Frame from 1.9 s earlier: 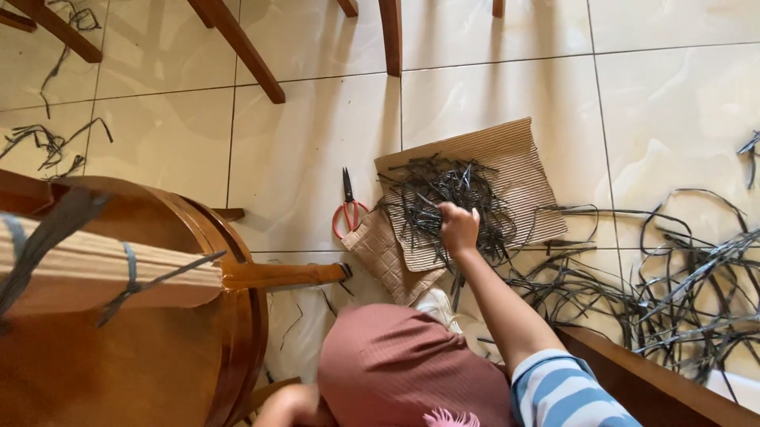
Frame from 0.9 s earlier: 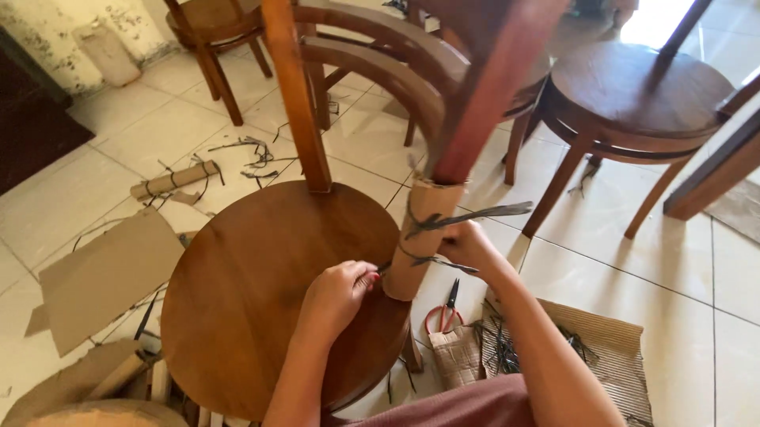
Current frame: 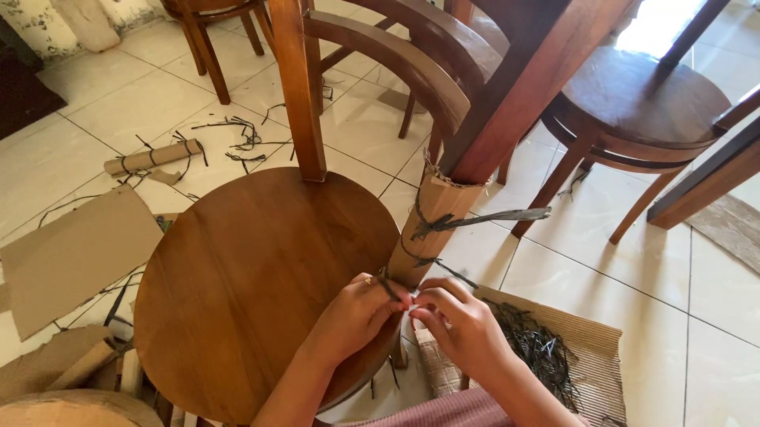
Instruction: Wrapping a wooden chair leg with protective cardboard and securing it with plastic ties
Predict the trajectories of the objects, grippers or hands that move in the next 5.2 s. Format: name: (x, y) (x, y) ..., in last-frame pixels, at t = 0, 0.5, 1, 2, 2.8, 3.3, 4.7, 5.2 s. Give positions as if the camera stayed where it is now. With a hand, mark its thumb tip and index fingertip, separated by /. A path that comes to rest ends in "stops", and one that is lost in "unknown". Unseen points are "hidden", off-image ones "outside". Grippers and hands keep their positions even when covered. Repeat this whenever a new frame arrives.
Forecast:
black plastic tie: (398, 292) (394, 281) (404, 297) (427, 276) (404, 283) (402, 275) (375, 267) (375, 267)
left hand: (397, 306)/(405, 302) (384, 296)/(382, 248) (393, 315)/(394, 310) (418, 303)/(423, 303) (406, 289)/(401, 289) (396, 289)/(388, 251) outside/(410, 415) unknown
right hand: (417, 311)/(419, 303) (416, 304)/(401, 291) (416, 315)/(407, 300) (437, 258)/(439, 259) (418, 292)/(412, 290) (413, 287)/(411, 285) (505, 391)/(498, 385) (505, 371)/(506, 365)

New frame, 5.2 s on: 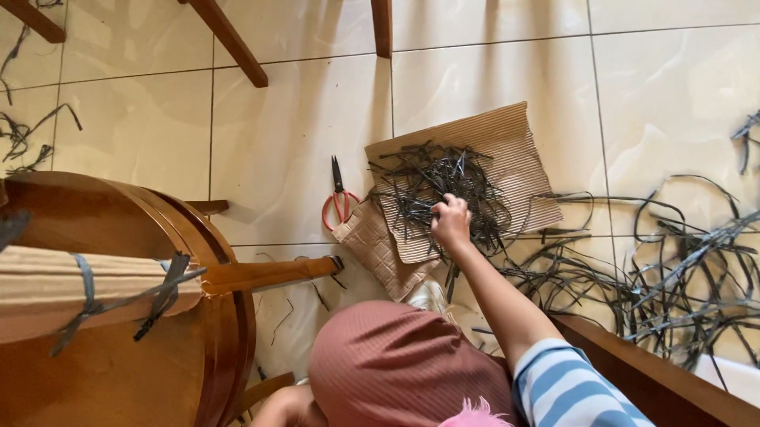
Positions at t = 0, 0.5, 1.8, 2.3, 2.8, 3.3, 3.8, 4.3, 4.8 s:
round-seat wooden chair: (101, 326) (101, 326) (46, 297) (21, 313) (25, 281) outside outside (69, 239) (69, 239)
black plastic tie: (166, 291) (166, 291) (126, 206) (137, 200) (76, 160) outside outside (11, 204) (11, 204)
black plastic tie: hidden (464, 177) hidden hidden (166, 262) outside (155, 415) outside outside
right hand: (435, 220)/(433, 214) (467, 185)/(454, 169) (67, 264)/(82, 228) (79, 258)/(85, 206) (26, 227)/(59, 178) (83, 355)/(139, 359) (44, 322)/(110, 328) outside outside

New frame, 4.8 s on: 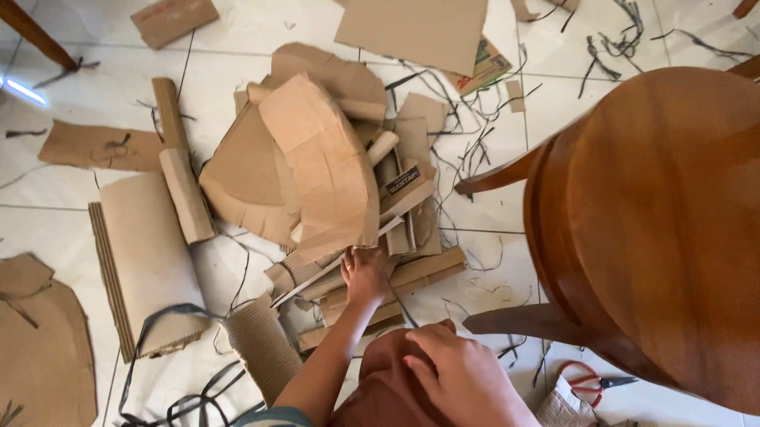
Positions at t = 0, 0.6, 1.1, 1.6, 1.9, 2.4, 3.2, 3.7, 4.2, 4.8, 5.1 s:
black plastic tie: (404, 306) (404, 294) (471, 317) (590, 358) (528, 273) (549, 263) (570, 326) (581, 360) (606, 387) (594, 373) (585, 360)
curled pale corrugated cardboard sheet: (332, 266) (354, 314) (409, 365) outside (644, 322) outside outside outside outside (604, 398) (586, 365)
left hand: (378, 274)/(379, 250) (377, 296)/(381, 287) (372, 284)/(384, 275) (441, 379)/(434, 319) (441, 334)/(431, 299) (558, 400)/(621, 384) (440, 426)/outside (514, 361)/(558, 368) (545, 348)/(567, 352) (552, 337)/(562, 329) (553, 317)/(563, 304)
right hand: (417, 363)/(412, 337) (421, 362)/(418, 336) (448, 333)/(495, 245) (694, 391)/(710, 357) (626, 336)/(691, 273) (549, 373)/(562, 335) (528, 405)/(549, 374) (600, 403)/(596, 383) (606, 414)/(615, 394) (608, 378)/(608, 367) (611, 354)/(614, 343)

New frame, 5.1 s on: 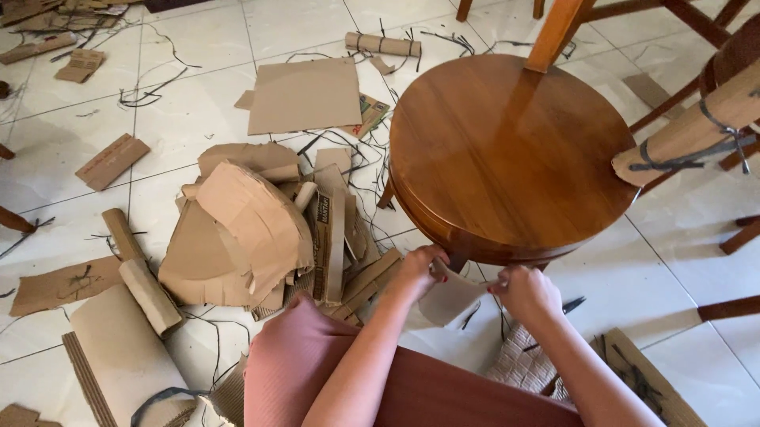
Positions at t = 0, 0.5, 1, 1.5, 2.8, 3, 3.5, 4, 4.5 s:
black plastic tie: (477, 306) (479, 304) (455, 299) (465, 288) (442, 293) (443, 291) (441, 291) (448, 286) (451, 284)
curled pale corrugated cardboard sheet: (451, 297) (447, 285) (446, 279) (450, 274) (441, 266) (443, 264) (436, 268) (442, 260) (439, 253)
left hand: (443, 280)/(447, 266) (435, 266)/(433, 250) (431, 256)/(425, 242) (434, 254)/(432, 237) (430, 243)/(428, 239) (425, 250)/(425, 243) (424, 271)/(424, 261) (440, 278)/(451, 281) (436, 285)/(447, 294)
right hand: (492, 292)/(496, 284) (471, 284)/(496, 273) (458, 295)/(477, 267) (489, 282)/(490, 276) (443, 288)/(446, 258) (442, 286)/(448, 257) (450, 280)/(456, 268) (457, 283)/(461, 274) (451, 303)/(444, 300)

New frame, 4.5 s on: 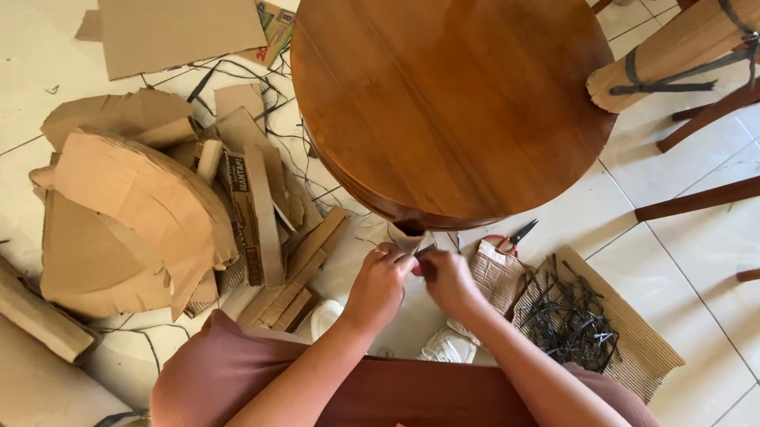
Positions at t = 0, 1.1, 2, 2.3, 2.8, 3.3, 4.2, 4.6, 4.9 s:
black plastic tie: (420, 253) (414, 245) (399, 242) (405, 249) (407, 246) (413, 245) (418, 258) (412, 255) (415, 251)
left hand: (404, 263)/(417, 270) (412, 256)/(424, 250) (390, 233)/(387, 237) (403, 260)/(408, 259) (348, 246)/(347, 248) (395, 247)/(388, 254) (416, 252)/(412, 246) stops
right hand: (422, 269)/(414, 266) (413, 264)/(413, 257) (416, 260)/(409, 261) (422, 266)/(413, 264) (447, 248)/(439, 249) (433, 230)/(439, 234) (428, 275)/(422, 276) (422, 260)/(420, 255) (433, 258)/(428, 255)

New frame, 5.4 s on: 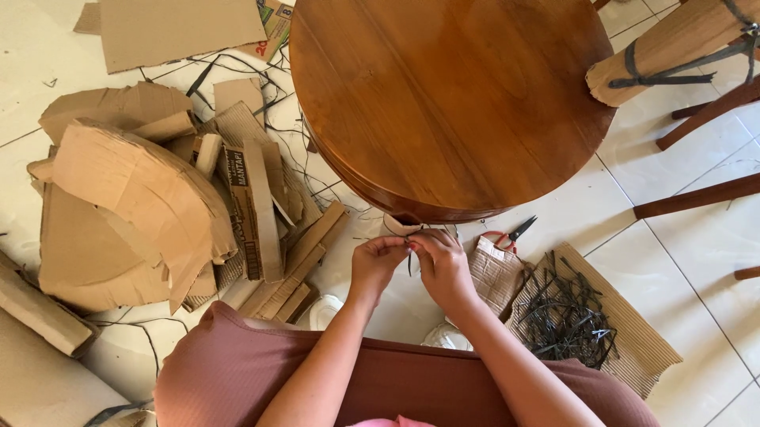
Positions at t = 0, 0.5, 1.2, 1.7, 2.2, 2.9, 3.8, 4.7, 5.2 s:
black plastic tie: (410, 249) (412, 252) (410, 250) (405, 249) (410, 239) (404, 243) (409, 232) (420, 218) (420, 218)
left hand: (410, 250)/(405, 242) (408, 250)/(405, 242) (405, 248)/(403, 240) (395, 248)/(398, 240) (403, 252)/(403, 242) (391, 251)/(396, 248) (392, 251)/(386, 246) (404, 413)/(396, 405) unknown
right hand: (412, 244)/(409, 241) (412, 243)/(411, 238) (412, 240)/(411, 237) (413, 251)/(402, 245) (410, 246)/(414, 248) (417, 238)/(417, 243) (476, 255)/(467, 251) (520, 338)/(526, 333) (626, 325)/(628, 310)

